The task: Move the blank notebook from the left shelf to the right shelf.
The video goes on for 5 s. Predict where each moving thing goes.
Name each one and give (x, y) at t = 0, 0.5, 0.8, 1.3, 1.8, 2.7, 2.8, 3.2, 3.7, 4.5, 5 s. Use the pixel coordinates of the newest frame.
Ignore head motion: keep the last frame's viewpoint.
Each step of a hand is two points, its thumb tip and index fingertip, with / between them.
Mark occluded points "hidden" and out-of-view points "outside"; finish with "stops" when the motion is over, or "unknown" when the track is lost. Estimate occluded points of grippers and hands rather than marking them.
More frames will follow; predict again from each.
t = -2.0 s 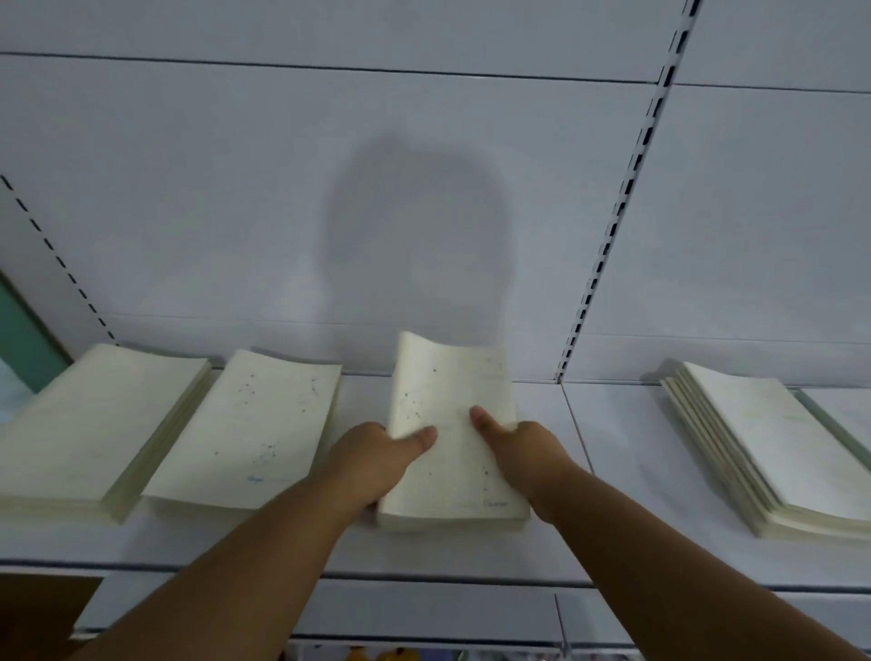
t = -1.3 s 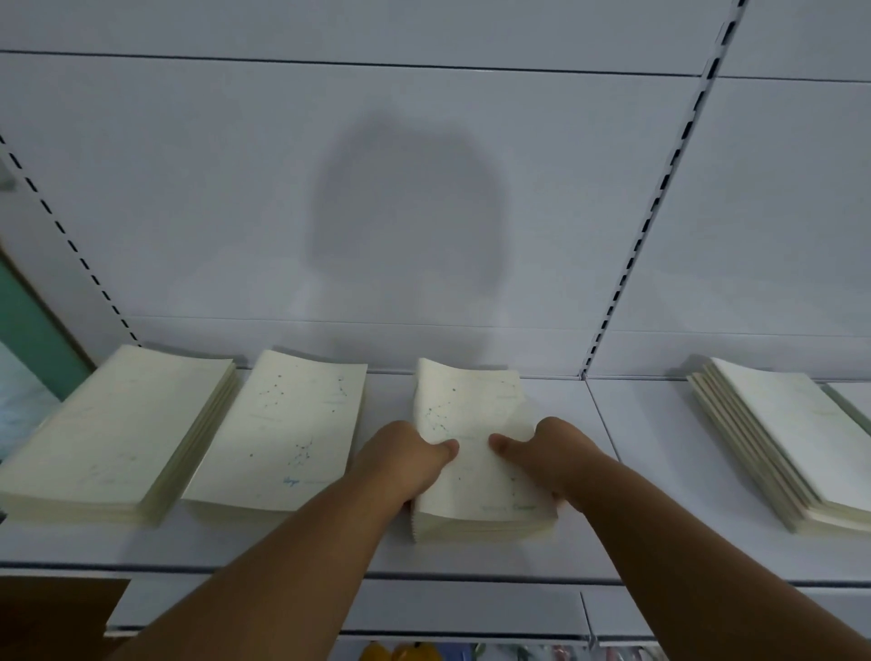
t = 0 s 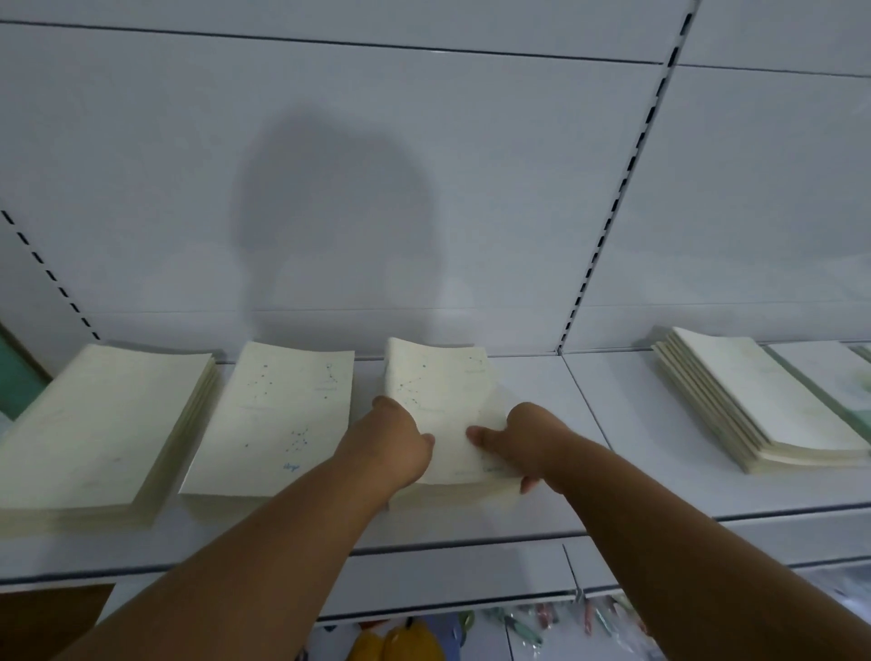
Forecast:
cream notebook stack with star pattern: (446, 416) (421, 415) stops
plain cream notebook stack: (759, 395) (759, 395) (759, 395) (755, 398) (736, 379) (713, 396) (711, 395) (666, 389) (607, 418) (588, 412) (584, 410)
left hand: (430, 431)/(387, 414) (551, 404)/(526, 387) (704, 401)/(671, 389) (766, 365)/(705, 385) (752, 374)/(690, 342) (732, 379)/(664, 357) (736, 378)/(664, 356) (666, 429)/(629, 391) (607, 415)/(564, 428) (581, 422)/(557, 429) (579, 433)/(548, 435)
right hand: (465, 430)/(505, 446) (595, 362)/(602, 374) (769, 362)/(773, 355) (782, 401)/(792, 372) (789, 316)/(723, 335) (768, 378)/(709, 358) (757, 384)/(711, 361) (711, 395)/(688, 377) (632, 400)/(645, 425) (620, 414)/(639, 427) (630, 434)/(665, 461)

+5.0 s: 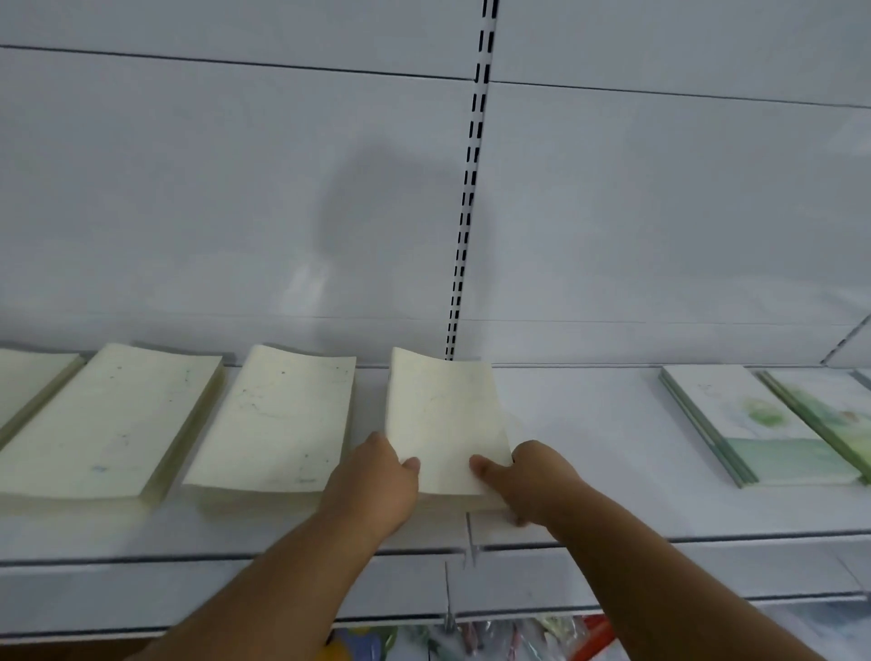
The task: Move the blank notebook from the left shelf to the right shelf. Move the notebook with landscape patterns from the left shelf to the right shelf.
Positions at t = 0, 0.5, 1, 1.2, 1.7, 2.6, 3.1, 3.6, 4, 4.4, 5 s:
plain cream notebook stack: (444, 425) (441, 424) (422, 425) stops
notebook stack with tree and teal band: (753, 423) (753, 423) (753, 423) (753, 423) (751, 424) (730, 399) (681, 399) (615, 415) (596, 431) (608, 431) (611, 433)
left hand: (408, 448)/(386, 449) (404, 462)/(390, 467) (534, 439)/(517, 426) (636, 447)/(621, 436) (745, 403)/(718, 414) (722, 336)/(689, 333) (640, 413)/(628, 399) (586, 426)/(575, 425) (578, 435)/(539, 444) (553, 487)/(554, 403) (553, 491)/(553, 413)
right hand: (469, 451)/(506, 481) (469, 458)/(510, 487) (586, 418)/(598, 418) (695, 424)/(704, 423) (772, 433)/(785, 418) (768, 334)/(749, 366) (726, 408)/(705, 398) (639, 403)/(644, 422) (612, 415)/(635, 433) (644, 495)/(678, 481) (654, 500)/(672, 486)

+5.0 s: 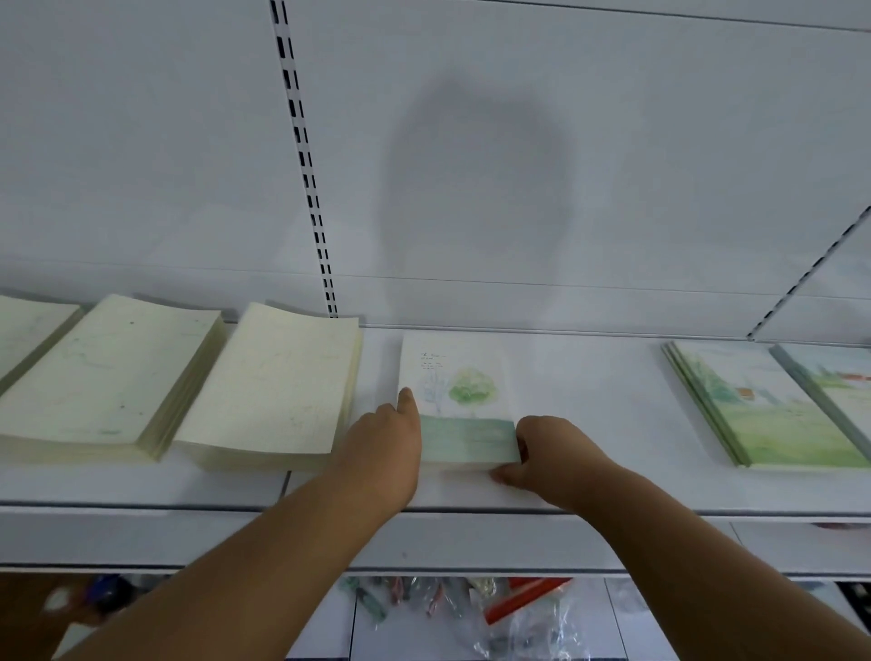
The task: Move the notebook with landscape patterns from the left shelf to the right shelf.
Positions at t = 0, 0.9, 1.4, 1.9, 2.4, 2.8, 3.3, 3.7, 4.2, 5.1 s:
notebook stack with green meadow cover: (765, 405) (765, 405) (765, 405) (765, 405) (765, 405) (759, 402) (737, 356) (726, 370) (739, 358) (621, 384)
left hand: (391, 454)/(404, 375) (396, 386)/(396, 389) (392, 389)/(397, 392) (438, 376)/(423, 361) (712, 401)/(687, 383) (742, 349)/(717, 365) (706, 296)/(678, 292) (663, 290)/(700, 292) (669, 275)/(658, 290) (610, 400)/(576, 397)
right hand: (494, 469)/(517, 456) (487, 387)/(507, 399) (488, 385)/(506, 400) (521, 364)/(530, 369) (773, 376)/(781, 373) (772, 394)/(781, 379) (800, 278)/(724, 316) (779, 294)/(747, 309) (820, 296)/(732, 318) (652, 386)/(658, 406)

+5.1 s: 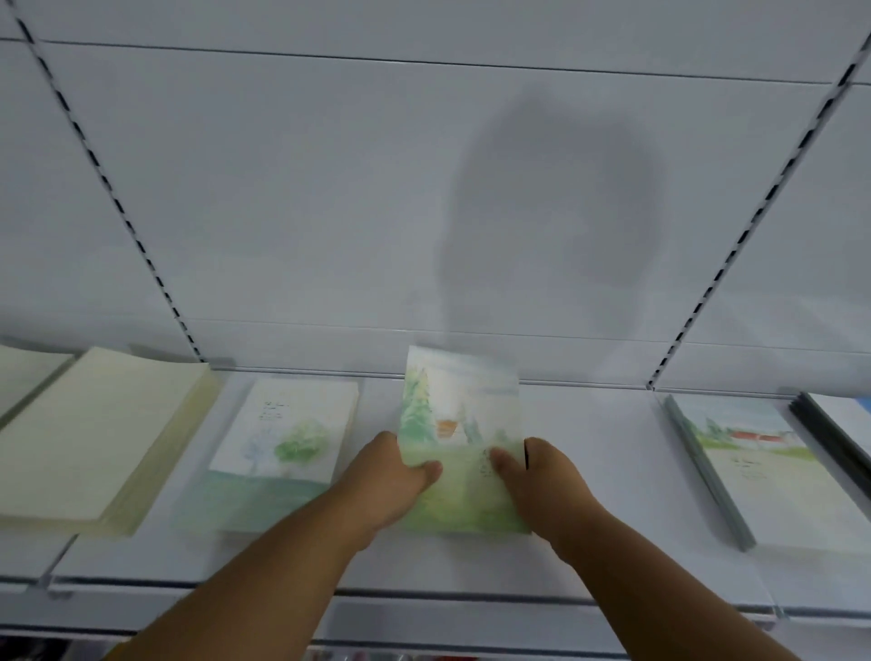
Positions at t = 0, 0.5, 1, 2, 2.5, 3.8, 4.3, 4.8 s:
notebook stack with green meadow cover: (463, 443) (436, 459) stops
notebook stack with red-roofed house cover: (769, 470) (769, 470) (769, 470) (769, 470) (769, 470) (769, 470) (769, 470) (750, 468)
left hand: (442, 462)/(419, 455) (424, 478)/(377, 460) (373, 528)/(385, 461) (397, 461)/(377, 468) (389, 445)/(385, 454) (423, 446)/(390, 420) (714, 481)/(670, 451) (727, 429)/(728, 432)
right hand: (495, 445)/(507, 467) (470, 457)/(513, 473) (481, 536)/(512, 528) (523, 477)/(527, 502) (499, 455)/(506, 469) (522, 441)/(541, 465) (772, 459)/(779, 443) (794, 470)/(798, 448)

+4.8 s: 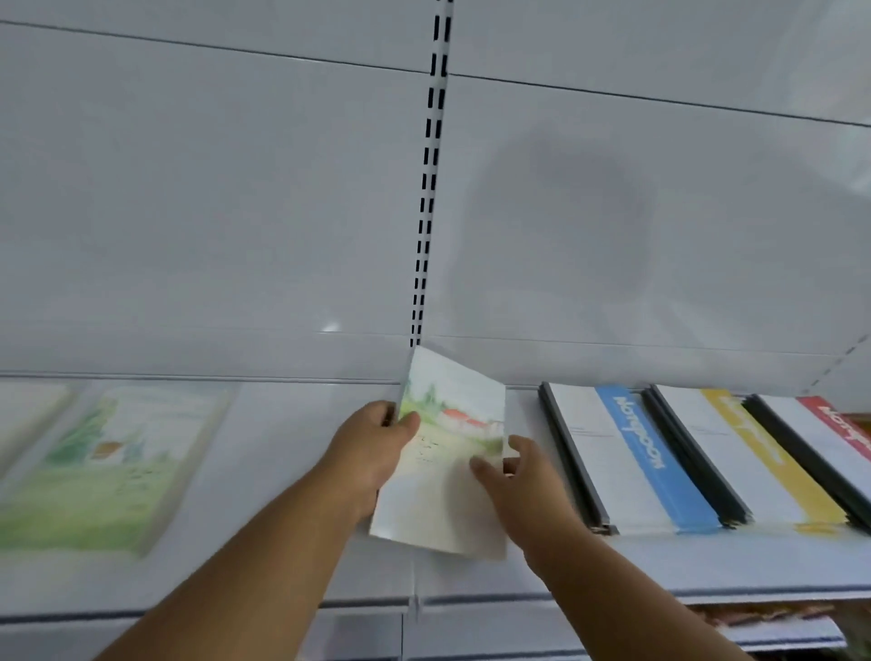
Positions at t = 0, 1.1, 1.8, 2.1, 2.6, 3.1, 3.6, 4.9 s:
notebook stack with red-roofed house cover: (442, 457) (292, 458) (325, 445) (304, 460) (291, 468) (287, 469) (288, 470) (283, 465)
left hand: (414, 418)/(417, 421) (227, 376)/(244, 398) (294, 493)/(283, 454) (271, 493)/(244, 478) (267, 504)/(223, 486) (202, 546)/(220, 497) (218, 556)/(213, 513) (374, 470)/(366, 448)
right hand: (468, 455)/(499, 435) (390, 387)/(345, 394) (356, 439)/(362, 428) (339, 418)/(356, 444) (323, 431)/(356, 472) (327, 546)/(357, 537) (388, 522)/(397, 520) (479, 458)/(486, 477)

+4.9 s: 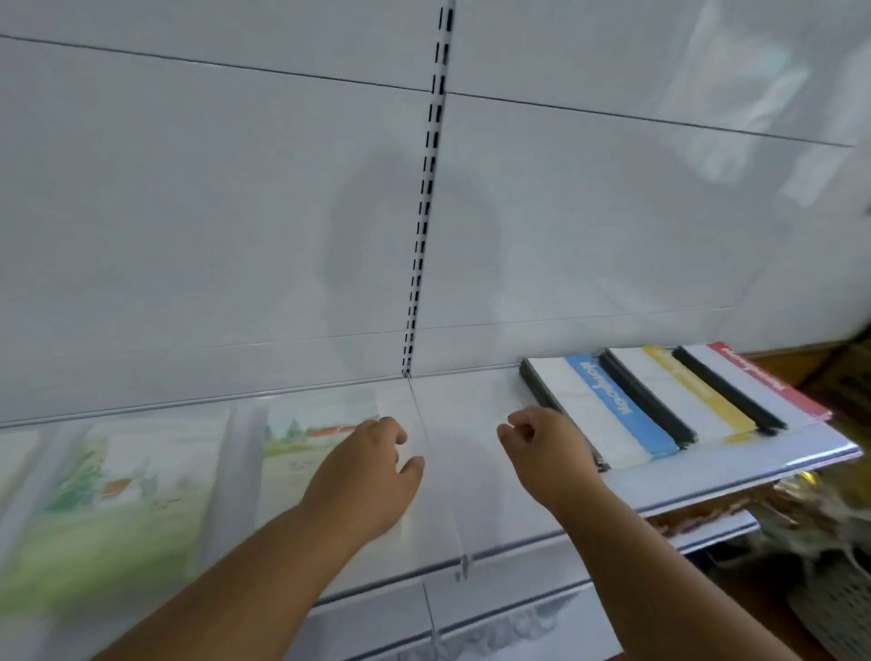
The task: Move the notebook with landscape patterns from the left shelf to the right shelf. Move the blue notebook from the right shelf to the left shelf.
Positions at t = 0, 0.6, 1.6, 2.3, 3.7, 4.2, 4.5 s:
blue-striped white notebook stack: (602, 409) (598, 409) (582, 390) (591, 383) (556, 400) (534, 391) (511, 414)
left hand: (421, 450)/(405, 434) (578, 392)/(562, 404) (525, 331)/(545, 333) (519, 336)/(541, 341) (535, 423)/(517, 394) (510, 439)/(493, 404) (495, 446)/(473, 435)
right hand: (501, 426)/(512, 441) (613, 409)/(624, 402) (607, 326)/(595, 343) (604, 316)/(598, 341) (578, 400)/(567, 390) (556, 419)/(558, 400) (538, 431)/(542, 434)

